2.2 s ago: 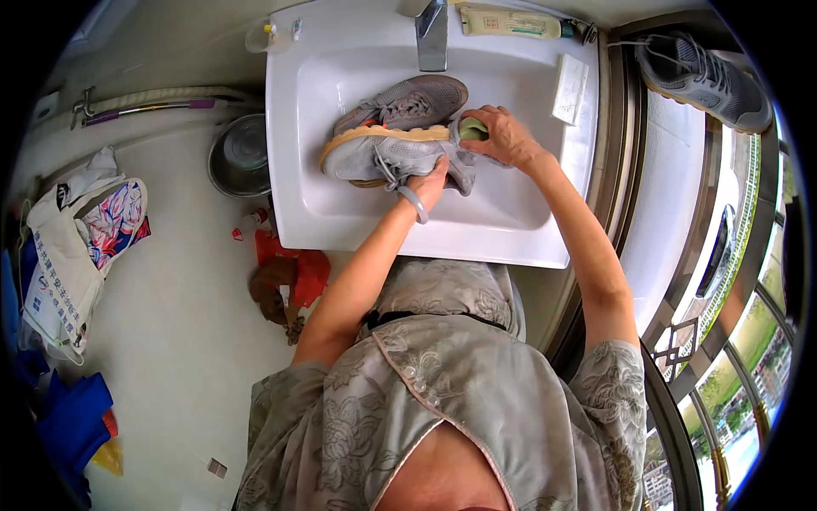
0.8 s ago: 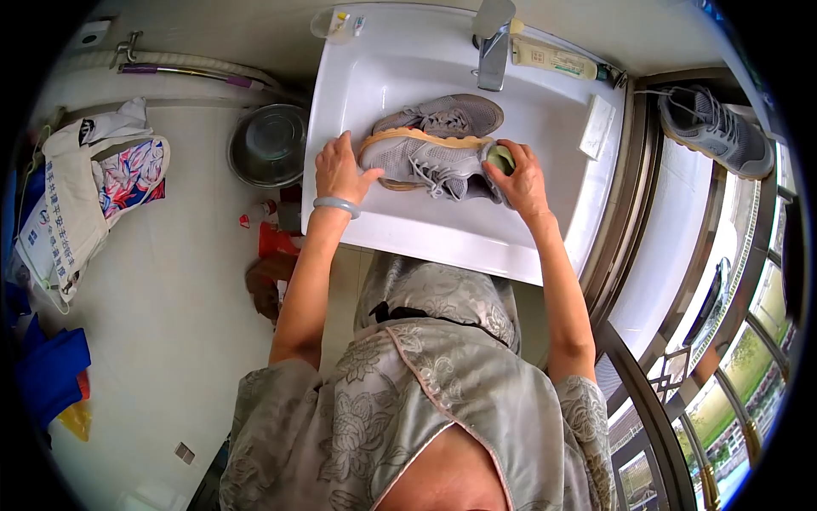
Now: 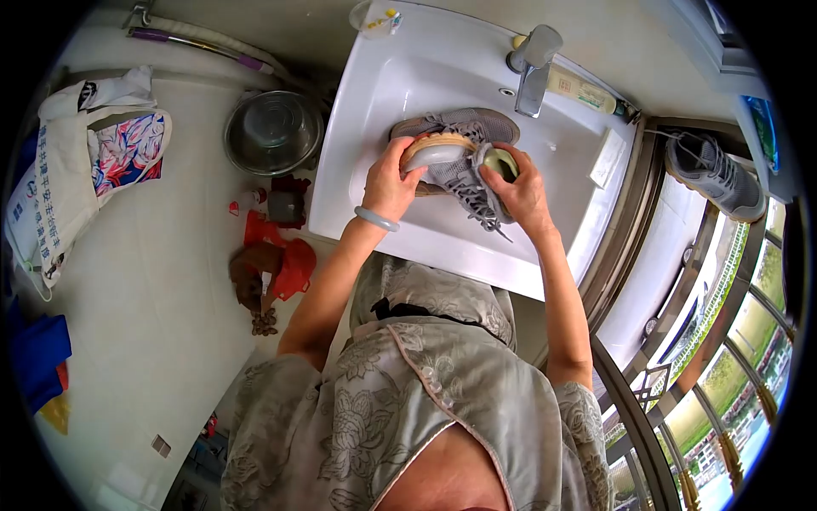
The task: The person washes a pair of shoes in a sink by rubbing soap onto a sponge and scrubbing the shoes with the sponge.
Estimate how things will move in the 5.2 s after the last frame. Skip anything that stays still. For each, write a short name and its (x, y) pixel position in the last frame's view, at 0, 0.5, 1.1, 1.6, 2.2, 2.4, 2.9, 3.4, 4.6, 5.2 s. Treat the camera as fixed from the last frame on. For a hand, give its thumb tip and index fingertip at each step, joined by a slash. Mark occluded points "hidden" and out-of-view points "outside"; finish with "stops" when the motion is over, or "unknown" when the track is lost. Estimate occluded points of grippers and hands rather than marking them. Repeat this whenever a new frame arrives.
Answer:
light grey sneaker with tan sole: (452, 169) (477, 178) (505, 191) (520, 204) (537, 206) (532, 204) (566, 211) (568, 190) (539, 210) (507, 207)
green-handled scrubbing sponge: (499, 165) (518, 177) (554, 190) (569, 209) (550, 191) (577, 203) (598, 189) (585, 234) (591, 215) (540, 183)
left hand: (423, 167)/(412, 142) (445, 174)/(449, 150) (508, 195)/(519, 173) (533, 200)/(538, 180) (533, 202)/(542, 169) (544, 204)/(549, 169) (561, 223)/(576, 172) (562, 206)/(572, 174) (530, 214)/(541, 177) (496, 205)/(499, 160)
right hand: (482, 173)/(496, 147) (500, 176)/(515, 161) (539, 194)/(562, 169) (556, 216)/(583, 188) (546, 183)/(546, 178) (567, 208)/(583, 186) (607, 180)/(598, 170) (568, 228)/(611, 225) (578, 218)/(601, 197) (531, 189)/(552, 168)

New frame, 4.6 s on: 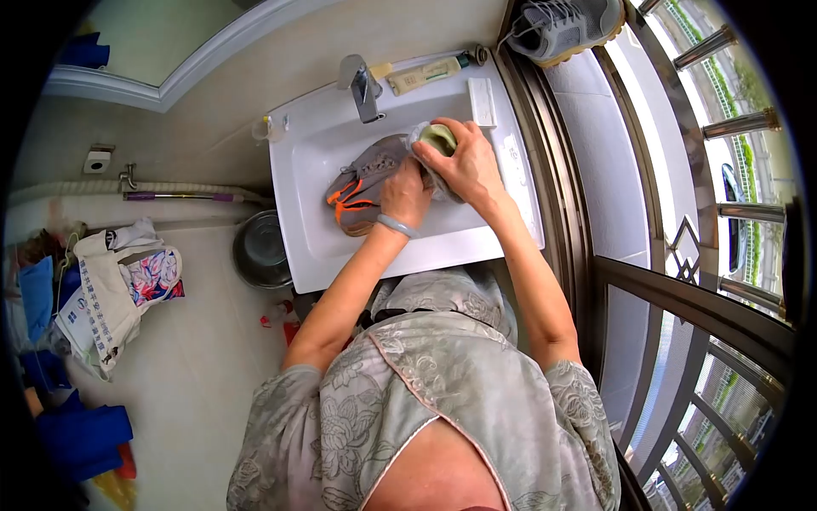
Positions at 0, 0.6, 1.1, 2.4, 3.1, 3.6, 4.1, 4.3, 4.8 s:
light grey sneaker with tan sole: (434, 176) (402, 189) (390, 180) (383, 184) (396, 176) (397, 175) (392, 182) (393, 179) (384, 185)
green-handled scrubbing sponge: (437, 141) (386, 152) (360, 163) (376, 178) (359, 171) (358, 164) (370, 161) (348, 191) (360, 152)
left hand: (430, 184)/(415, 151) (393, 193)/(372, 161) (326, 175)/(339, 164) (322, 181)/(339, 173) (332, 172)/(337, 169) (328, 176)/(336, 171) (334, 182)/(343, 174) (328, 173)/(338, 165) (346, 182)/(345, 169)
right hand: (421, 150)/(436, 124) (375, 159)/(392, 137) (350, 173)/(364, 146) (367, 180)/(382, 162) (346, 173)/(363, 157) (347, 166)/(362, 152) (365, 161)/(378, 155) (344, 185)/(355, 175) (357, 156)/(367, 145)

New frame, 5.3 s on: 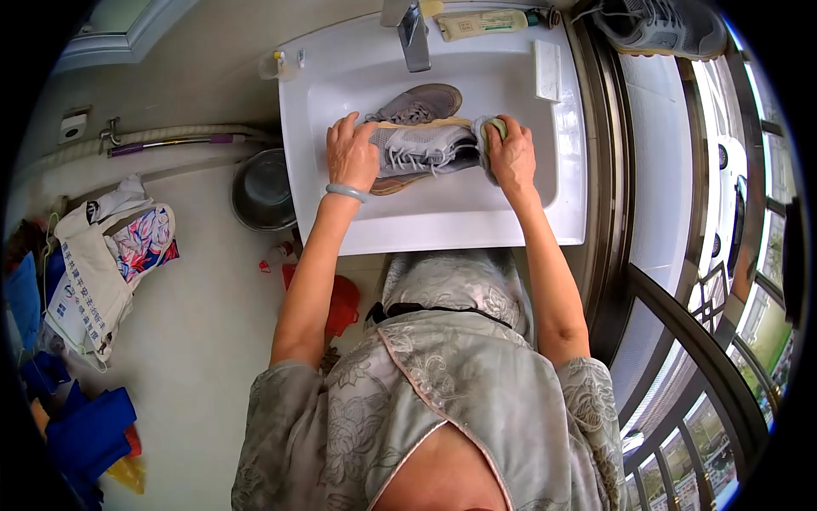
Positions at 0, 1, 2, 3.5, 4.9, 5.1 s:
light grey sneaker with tan sole: (421, 146) (391, 146) (405, 135) (400, 140) (422, 137) (405, 141)
green-handled scrubbing sponge: (492, 138) (460, 113) (459, 115) (419, 118) (345, 144) (425, 115)
left hand: (373, 143)/(369, 120) (439, 112)/(433, 107) (397, 147)/(373, 115) (362, 158)/(342, 146) (372, 154)/(353, 141) (369, 156)/(348, 142)
right hand: (490, 127)/(501, 120) (464, 120)/(469, 97) (470, 121)/(464, 93) (425, 119)/(417, 110) (351, 144)/(346, 129) (431, 120)/(426, 109)

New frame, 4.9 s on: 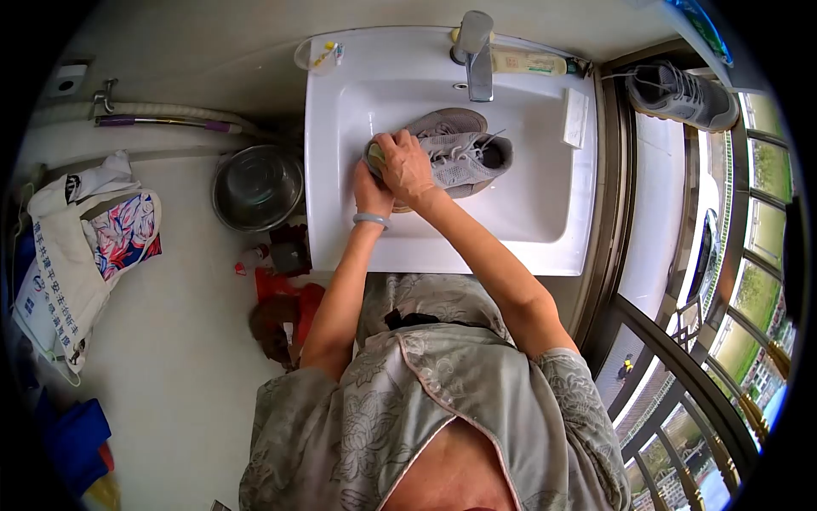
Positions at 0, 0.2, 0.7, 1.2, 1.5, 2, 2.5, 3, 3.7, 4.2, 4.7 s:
light grey sneaker with tan sole: (449, 161) (433, 162) (433, 162) (435, 161) (452, 157) (444, 160) (433, 160) (440, 167) (440, 149) stops
green-handled scrubbing sponge: (377, 156) (462, 141) (462, 155) (470, 132) (380, 147) (545, 191) (508, 160) (510, 150) (477, 204) (492, 188) (512, 183)
left hand: (397, 169)/(378, 153) (394, 171)/(374, 153) (386, 167)/(377, 156) (387, 170)/(374, 156) (384, 171)/(374, 157) (466, 153)/(465, 130) (485, 180)/(480, 176) (486, 204)/(483, 202) (409, 210)/(419, 196) (448, 171)/(430, 180) (430, 150)/(425, 150)
right hand: (383, 157)/(380, 140) (467, 146)/(463, 135) (459, 166)/(456, 156) (477, 132)/(475, 122) (384, 147)/(389, 136) (544, 176)/(558, 168) (503, 166)/(519, 146) (502, 160)/(524, 127) (463, 193)/(475, 175) (498, 165)/(487, 169) (521, 162)/(505, 162)

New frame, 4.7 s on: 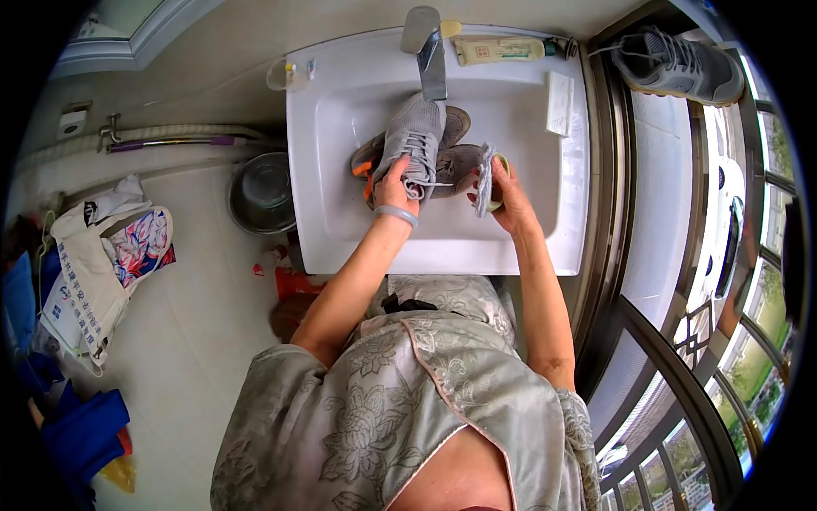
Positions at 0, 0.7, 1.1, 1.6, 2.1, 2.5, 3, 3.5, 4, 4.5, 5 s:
light grey sneaker with tan sole: (412, 147) (436, 157) (437, 158) (436, 157) (438, 159) (425, 164) (434, 165) (422, 166) (425, 165) (432, 142) (429, 135)
green-handled scrubbing sponge: (492, 180) (456, 152) (493, 131) (486, 137) (441, 142) (431, 145) (395, 147) (431, 133) (475, 134) (494, 196) (494, 196)
left hand: (402, 154)/(401, 152) (418, 128)/(440, 136) (409, 128)/(435, 138) (412, 118)/(445, 130) (422, 140)/(442, 146) (440, 185)/(443, 172) (439, 185)/(441, 171) (439, 184)/(437, 174) (437, 179)/(434, 168) (419, 120)/(434, 119) (412, 101)/(437, 107)
right hand: (496, 157)/(485, 158) (443, 152)/(463, 137) (484, 132)/(503, 124) (476, 135)/(499, 127) (433, 145)/(448, 133) (423, 147)/(432, 133) (390, 152)/(400, 139) (429, 133)/(442, 127) (472, 130)/(485, 126) (479, 146)/(490, 148) (406, 22)/(399, 52)

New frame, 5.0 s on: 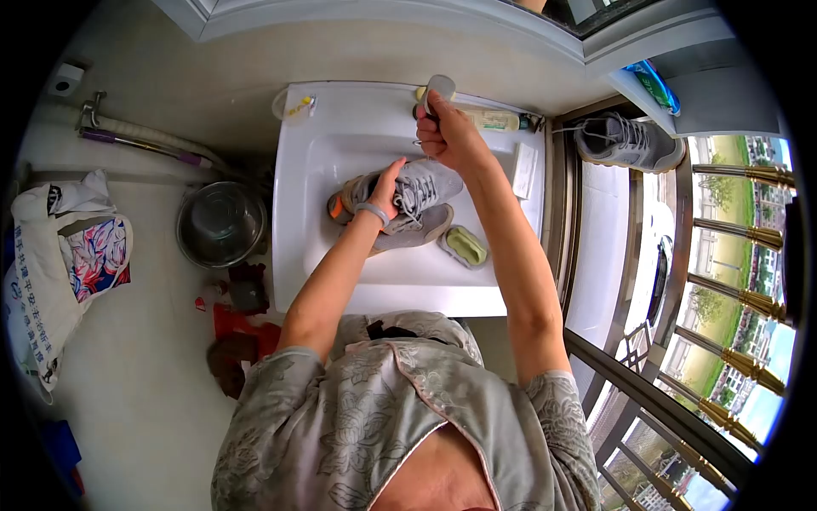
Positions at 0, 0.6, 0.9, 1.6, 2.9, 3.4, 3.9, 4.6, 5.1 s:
light grey sneaker with tan sole: (411, 189) (419, 183) (422, 181) (414, 185) (394, 191) (391, 192) (381, 194) (375, 196) (380, 191)
green-handled scrubbing sponge: (465, 247) (455, 238) (455, 234) (434, 176) (443, 169) (432, 174) (437, 165) (423, 173) (449, 175)
left hand: (403, 156)/(420, 165) (417, 149)/(429, 159) (412, 145)/(426, 155) (412, 161)/(428, 168) (382, 173)/(397, 174) (378, 168)/(399, 172) (389, 194)/(394, 194) (394, 211)/(392, 201) (388, 207)/(387, 196)
right hand: (431, 89)/(419, 114) (459, 218)/(473, 215) (444, 242)/(464, 229) (424, 175)/(445, 172) (429, 164)/(450, 165) (415, 172)/(433, 171) (421, 165)/(440, 162) (410, 178)/(420, 162) (434, 174)/(447, 171)

